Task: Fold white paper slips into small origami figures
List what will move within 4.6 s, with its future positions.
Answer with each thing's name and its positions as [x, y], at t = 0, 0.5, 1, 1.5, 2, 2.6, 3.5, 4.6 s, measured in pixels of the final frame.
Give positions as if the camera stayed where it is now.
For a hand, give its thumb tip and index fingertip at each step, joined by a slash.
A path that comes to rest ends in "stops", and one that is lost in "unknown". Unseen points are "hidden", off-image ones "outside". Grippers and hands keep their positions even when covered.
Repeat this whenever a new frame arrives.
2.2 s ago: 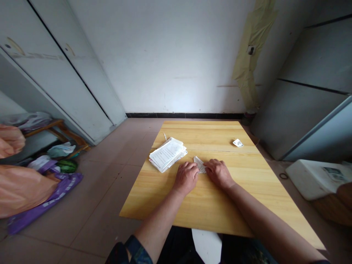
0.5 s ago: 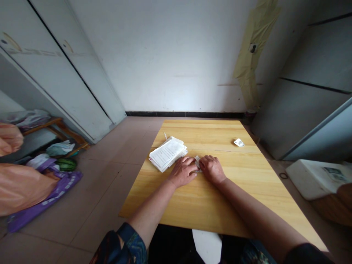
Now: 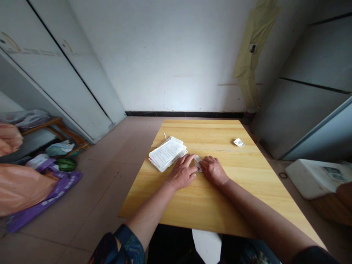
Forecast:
folded white printed paper slip: [198, 164] [199, 165] [200, 165] [201, 166] [202, 166] [201, 165] [202, 176] [204, 197]
left hand: [194, 173]/[197, 171] [193, 173]/[198, 171] [192, 173]/[200, 164] [194, 173]/[202, 166] [195, 173]/[203, 165] [194, 173]/[200, 164] [198, 190]/[197, 177] [208, 229]/[200, 199]
right hand: [201, 166]/[199, 166] [205, 167]/[202, 167] [207, 170]/[204, 169] [209, 173]/[206, 172] [211, 175]/[210, 176] [206, 175]/[205, 171] [210, 185]/[211, 184] [210, 230]/[207, 200]

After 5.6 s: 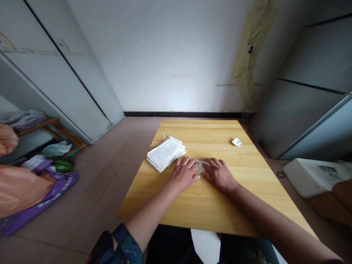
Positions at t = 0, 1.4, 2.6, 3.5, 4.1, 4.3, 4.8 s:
folded white printed paper slip: [200, 166] [202, 150] [200, 156] stops
left hand: [199, 176]/[199, 165] [197, 151]/[199, 151] [194, 155]/[197, 155] [193, 162]/[196, 160] [193, 159]/[194, 162] stops
right hand: [203, 172]/[201, 166] [205, 150]/[204, 151] [206, 155]/[202, 153] [211, 158]/[209, 161] [209, 159]/[209, 160] [209, 159]/[210, 160] [202, 160]/[202, 159]

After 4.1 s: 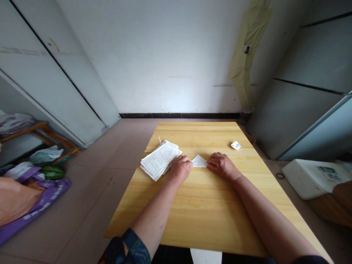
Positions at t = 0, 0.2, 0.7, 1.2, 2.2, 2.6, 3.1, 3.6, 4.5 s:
right hand: [208, 164]/[208, 165] [207, 164]/[208, 166] [200, 166]/[200, 165] [205, 162]/[205, 165] [209, 165]/[209, 166] [208, 162]/[208, 163] stops

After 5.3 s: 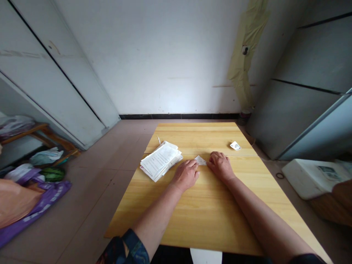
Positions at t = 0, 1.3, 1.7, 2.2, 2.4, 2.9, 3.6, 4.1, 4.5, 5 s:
folded white printed paper slip: [200, 161] [198, 161] [196, 161] [198, 160] [198, 160] [198, 160] [197, 159] [197, 155] [198, 153] [192, 155]
left hand: [198, 171]/[200, 166] [194, 173]/[193, 167] [194, 174]/[194, 166] [193, 174]/[194, 166] [193, 174]/[194, 166] [192, 174]/[193, 163] [192, 173]/[191, 165] [191, 170]/[192, 164] [196, 159]/[196, 155] [197, 156]/[194, 151]
right hand: [210, 161]/[211, 163] [210, 168]/[209, 170] [200, 169]/[196, 163] [209, 168]/[205, 165] [208, 167]/[205, 165] [205, 164]/[203, 160] [204, 162]/[206, 164] [204, 161]/[205, 163] [205, 158]/[205, 161] [199, 159]/[201, 163]

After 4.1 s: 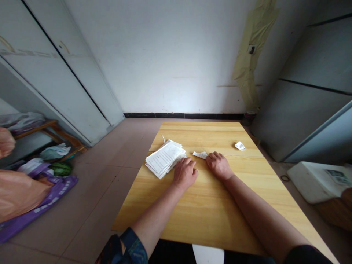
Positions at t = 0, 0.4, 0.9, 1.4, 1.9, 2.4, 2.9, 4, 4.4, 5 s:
left hand: [196, 169]/[196, 163] [200, 158]/[200, 154] [201, 155]/[198, 150] [203, 158]/[201, 153] [205, 161]/[202, 153] [201, 163]/[202, 153] [198, 162]/[200, 149] [201, 160]/[202, 156] [200, 160]/[201, 156] [202, 163]/[199, 152]
right hand: [208, 160]/[209, 163] [209, 157]/[210, 160] [204, 158]/[205, 163] [204, 163]/[202, 162] [205, 164]/[203, 161] [204, 163]/[201, 156] [205, 159]/[203, 159] [208, 161]/[209, 159] stops

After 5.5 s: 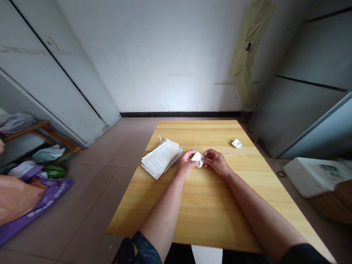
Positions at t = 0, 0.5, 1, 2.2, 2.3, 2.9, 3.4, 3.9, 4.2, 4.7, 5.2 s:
left hand: [199, 163]/[196, 151] [201, 165]/[197, 150] [197, 165]/[196, 151] [193, 165]/[198, 167] [193, 166]/[199, 166] [195, 172]/[200, 167] [194, 173]/[200, 168] [193, 167]/[198, 166] [193, 166]/[197, 166] [193, 166]/[197, 166] [191, 163]/[193, 167]
right hand: [202, 158]/[204, 157] [202, 157]/[204, 157] [204, 161]/[204, 161] [203, 166]/[197, 168] [202, 166]/[197, 169] [205, 168]/[200, 166] [205, 168]/[200, 166] [204, 167]/[200, 164] [201, 168]/[200, 166] [201, 165]/[201, 165] [203, 162]/[203, 165]

